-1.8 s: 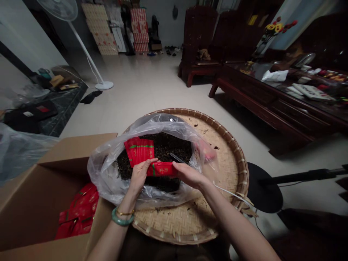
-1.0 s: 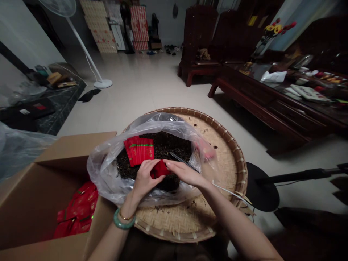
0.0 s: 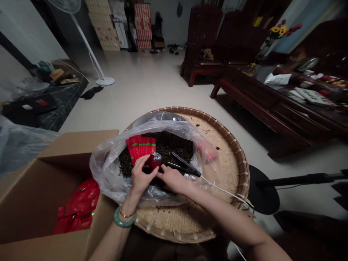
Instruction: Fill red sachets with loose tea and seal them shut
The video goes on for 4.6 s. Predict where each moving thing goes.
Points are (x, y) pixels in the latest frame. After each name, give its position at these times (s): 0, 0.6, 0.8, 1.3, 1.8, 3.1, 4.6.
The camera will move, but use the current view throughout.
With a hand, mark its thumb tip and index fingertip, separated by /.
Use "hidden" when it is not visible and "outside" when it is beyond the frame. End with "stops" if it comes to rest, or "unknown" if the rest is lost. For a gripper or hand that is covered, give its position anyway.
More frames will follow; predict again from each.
right hand: (165, 184)/(154, 174) (155, 184)/(154, 170) (155, 183)/(152, 173) (161, 179)/(158, 175) (172, 160)/(170, 165) (163, 180)/(158, 170) (162, 175)/(161, 173)

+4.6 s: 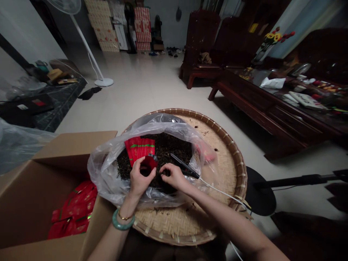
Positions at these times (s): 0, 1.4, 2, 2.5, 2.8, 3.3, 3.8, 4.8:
red sachet with green stripe: (149, 163) (151, 164) (150, 164) (150, 164) (148, 164) (148, 164) (149, 165) (156, 172)
handful of dark tea leaves: hidden hidden hidden hidden (163, 174) (172, 170) stops
left hand: (154, 167)/(146, 158) (156, 168)/(149, 158) (155, 167)/(147, 158) (153, 167)/(145, 157) (153, 166)/(145, 157) (153, 167)/(145, 158) (154, 167)/(146, 157) (156, 176)/(160, 169)
right hand: (162, 177)/(160, 174) (163, 179)/(162, 176) (157, 187)/(154, 176) (153, 186)/(150, 175) (160, 181)/(159, 177) (174, 160)/(170, 162) (174, 160)/(170, 157) (172, 160)/(167, 157)

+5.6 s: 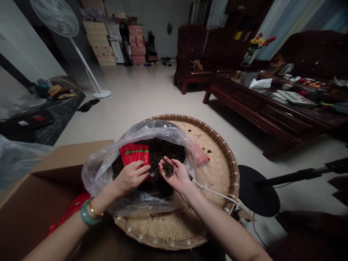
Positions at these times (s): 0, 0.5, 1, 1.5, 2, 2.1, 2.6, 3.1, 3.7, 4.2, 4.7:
red sachet with green stripe: (150, 178) (154, 185) (153, 188) (152, 189) (152, 190) (152, 190) (150, 187) (151, 185) (144, 178) (146, 181) (152, 181)
handful of dark tea leaves: (169, 170) (160, 165) (158, 170) (155, 176) hidden hidden hidden hidden hidden hidden hidden
left hand: (149, 174)/(148, 175) (153, 175)/(152, 176) (154, 183)/(155, 183) (152, 183)/(153, 183) (151, 184)/(153, 185) (151, 185)/(152, 186) (149, 180)/(152, 179) (148, 178)/(151, 178) (140, 179)/(142, 179) (142, 182)/(145, 179) (147, 181)/(149, 180)
right hand: (170, 160)/(166, 157) (163, 154)/(156, 153) (161, 156)/(152, 159) (158, 162)/(147, 160) (156, 162)/(149, 157) (155, 165)/(150, 160) (159, 178)/(149, 174) (160, 175)/(149, 173) (160, 186)/(158, 183) (160, 185)/(157, 182) (163, 173)/(164, 168)

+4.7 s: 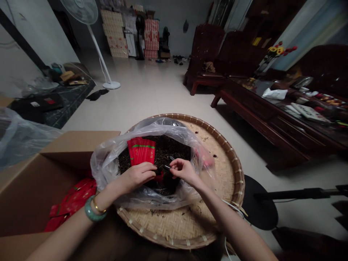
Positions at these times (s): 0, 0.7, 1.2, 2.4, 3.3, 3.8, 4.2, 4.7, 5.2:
red sachet with green stripe: (158, 177) (159, 178) hidden (158, 180) (161, 178) (157, 171) (157, 170) (158, 175) (159, 172)
left hand: (154, 177)/(156, 176) (156, 178)/(159, 176) (157, 177)/(160, 175) (159, 173)/(157, 174) (167, 189)/(165, 182) (166, 172)/(164, 167) (165, 170)/(162, 165) (166, 176)/(164, 172) (166, 175)/(164, 173)
right hand: (170, 171)/(170, 166) (165, 167)/(158, 161) (161, 176)/(157, 171) (165, 172)/(162, 168) (159, 162)/(166, 168) (171, 164)/(173, 158) (176, 166)/(175, 156) (166, 166)/(161, 162) (170, 162)/(165, 156)

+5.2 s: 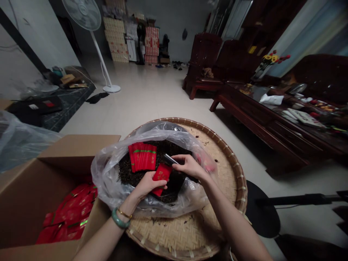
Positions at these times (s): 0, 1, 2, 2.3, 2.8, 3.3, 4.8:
red sachet with green stripe: (161, 178) (161, 178) (149, 176) (81, 183) hidden hidden hidden
red sachet with green stripe: hidden hidden hidden (149, 156) (145, 158) (144, 159) (166, 168)
black handheld heat sealer: (176, 162) (175, 164) (171, 170) (174, 172) (179, 175) stops
left hand: (168, 181)/(166, 179) (168, 181)/(166, 178) (146, 178)/(151, 168) (132, 178)/(140, 152) (136, 158)/(134, 155) (138, 158)/(137, 155) (159, 169)/(160, 165)
right hand: (172, 168)/(167, 161) (174, 167)/(172, 161) (174, 153)/(167, 160) (158, 164)/(158, 166) (149, 165)/(150, 156) (147, 164)/(148, 157) (170, 161)/(167, 153)

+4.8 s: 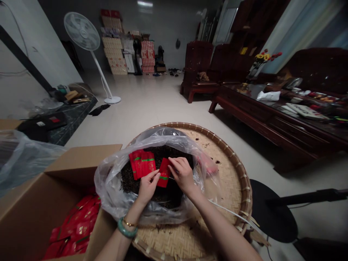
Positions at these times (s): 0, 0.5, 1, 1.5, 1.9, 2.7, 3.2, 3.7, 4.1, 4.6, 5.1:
red sachet with green stripe: (164, 173) (162, 174) (160, 168) (163, 168) (164, 174) (165, 181) (154, 173) (153, 172) (154, 174) (151, 175) (151, 175)
left hand: (160, 174)/(161, 170) (160, 174)/(160, 170) (155, 169)/(155, 166) (156, 171)/(158, 166) (155, 169)/(160, 164) (165, 186)/(166, 172) (158, 177)/(155, 168) (157, 177)/(154, 167) (159, 179)/(157, 170) (156, 179)/(154, 170) (156, 179)/(153, 170)
right hand: (170, 165)/(166, 158) (170, 165)/(166, 161) (170, 167)/(167, 168) (166, 170)/(164, 168) (165, 178)/(160, 174) (165, 176)/(162, 188) (167, 162)/(159, 157) (158, 156)/(156, 155) (158, 156)/(154, 156) (162, 159)/(158, 152) (166, 153)/(164, 151)

